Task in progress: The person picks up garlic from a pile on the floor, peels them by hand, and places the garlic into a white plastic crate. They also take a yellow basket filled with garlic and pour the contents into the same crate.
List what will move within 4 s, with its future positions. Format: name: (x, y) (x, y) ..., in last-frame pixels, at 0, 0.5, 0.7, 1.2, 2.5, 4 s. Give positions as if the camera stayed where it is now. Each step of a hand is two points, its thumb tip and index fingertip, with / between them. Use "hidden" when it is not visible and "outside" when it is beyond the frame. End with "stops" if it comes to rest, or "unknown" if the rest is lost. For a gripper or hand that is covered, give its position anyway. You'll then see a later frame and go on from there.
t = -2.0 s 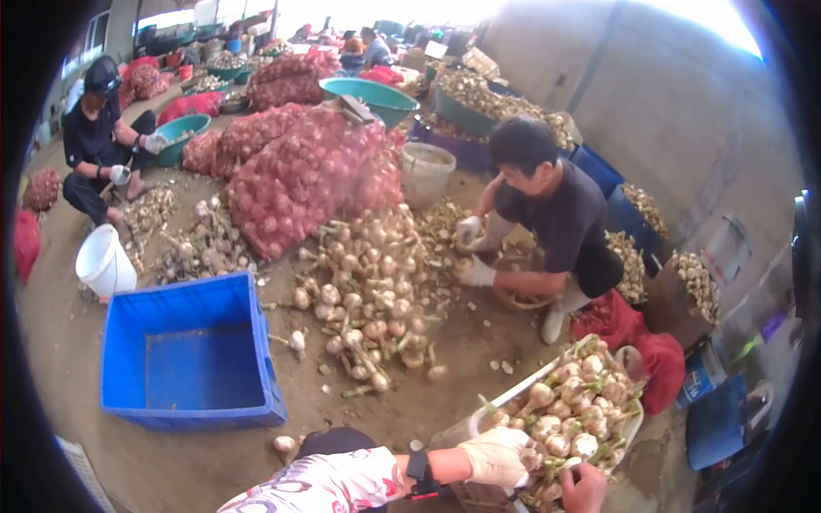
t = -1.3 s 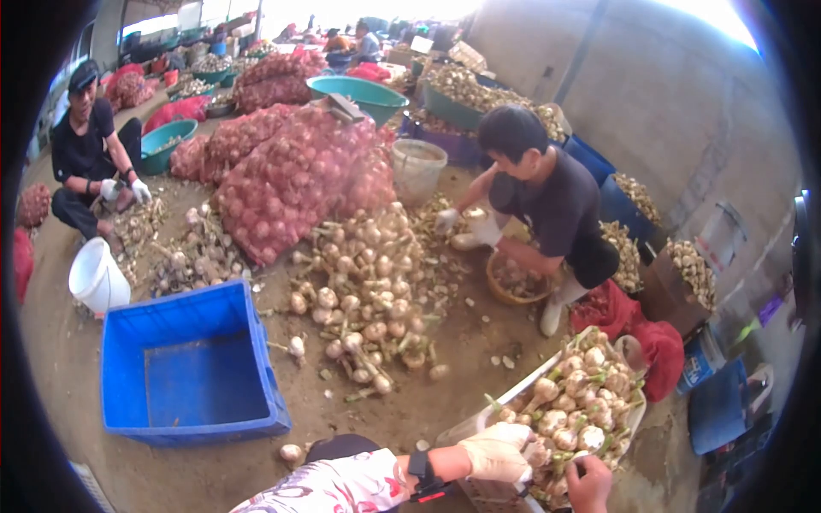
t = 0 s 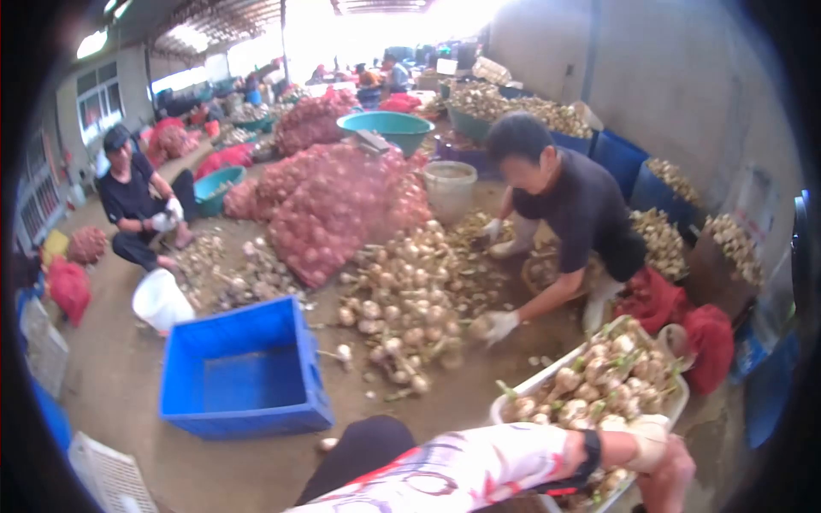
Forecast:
left hand: (664, 461)/(656, 458) outside/(638, 502) (619, 490)/(613, 478) (549, 455)/(548, 443) (533, 453)/(531, 441) (530, 456)/(530, 443)
right hand: (643, 466)/(659, 447) outside outside/(649, 509) (638, 481)/(641, 478) (632, 494)/(632, 493) (619, 490)/(621, 489)

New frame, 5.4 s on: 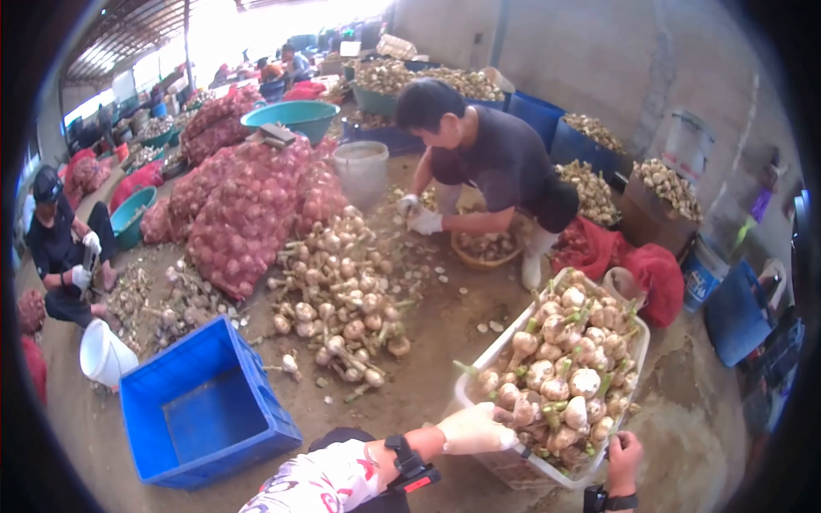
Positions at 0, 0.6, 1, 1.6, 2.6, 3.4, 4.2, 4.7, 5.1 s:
right hand: (614, 438)/(613, 439) (611, 439)/(609, 441) (612, 437)/(609, 440) (611, 437)/(609, 440) (607, 438)/(605, 441) (608, 437)/(606, 440) (608, 436)/(608, 433) (605, 435)/(607, 431) (633, 421)/(632, 419)

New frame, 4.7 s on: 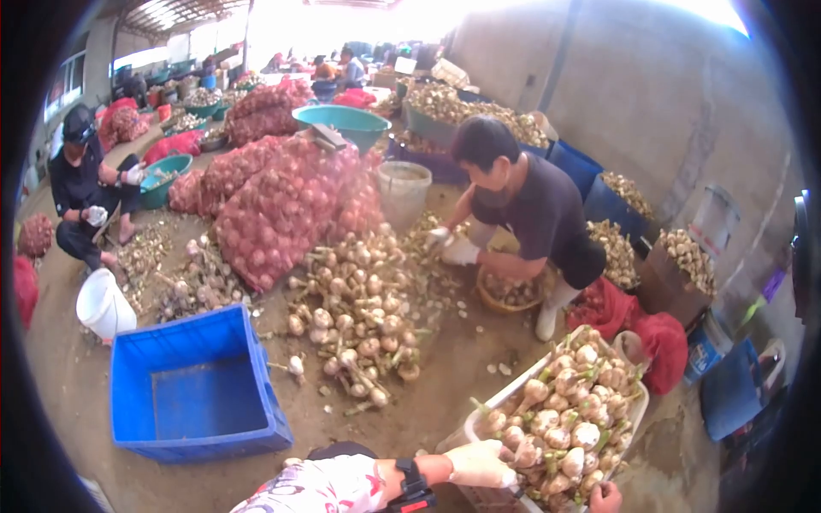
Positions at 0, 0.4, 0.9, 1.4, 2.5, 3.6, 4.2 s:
left hand: (511, 480)/(509, 460) (509, 476)/(507, 454) (522, 474)/(513, 470) (535, 483)/(523, 478) outside (184, 459)/(178, 461) (190, 494)/(186, 479)
right hand: (594, 486)/(595, 483) (623, 476)/(621, 474) (665, 361)/(655, 337) (583, 368)/(577, 353) (559, 309)/(541, 314) unknown

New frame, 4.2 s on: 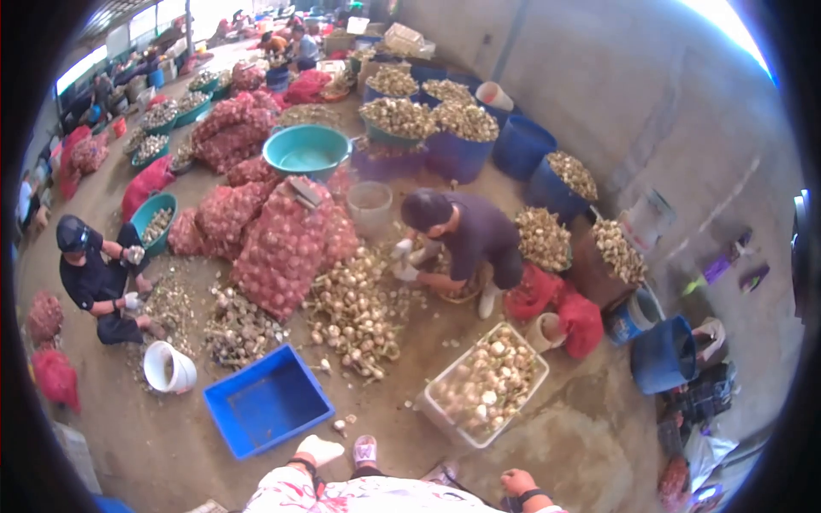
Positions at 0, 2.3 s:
right hand: (500, 477)/(502, 475) outside

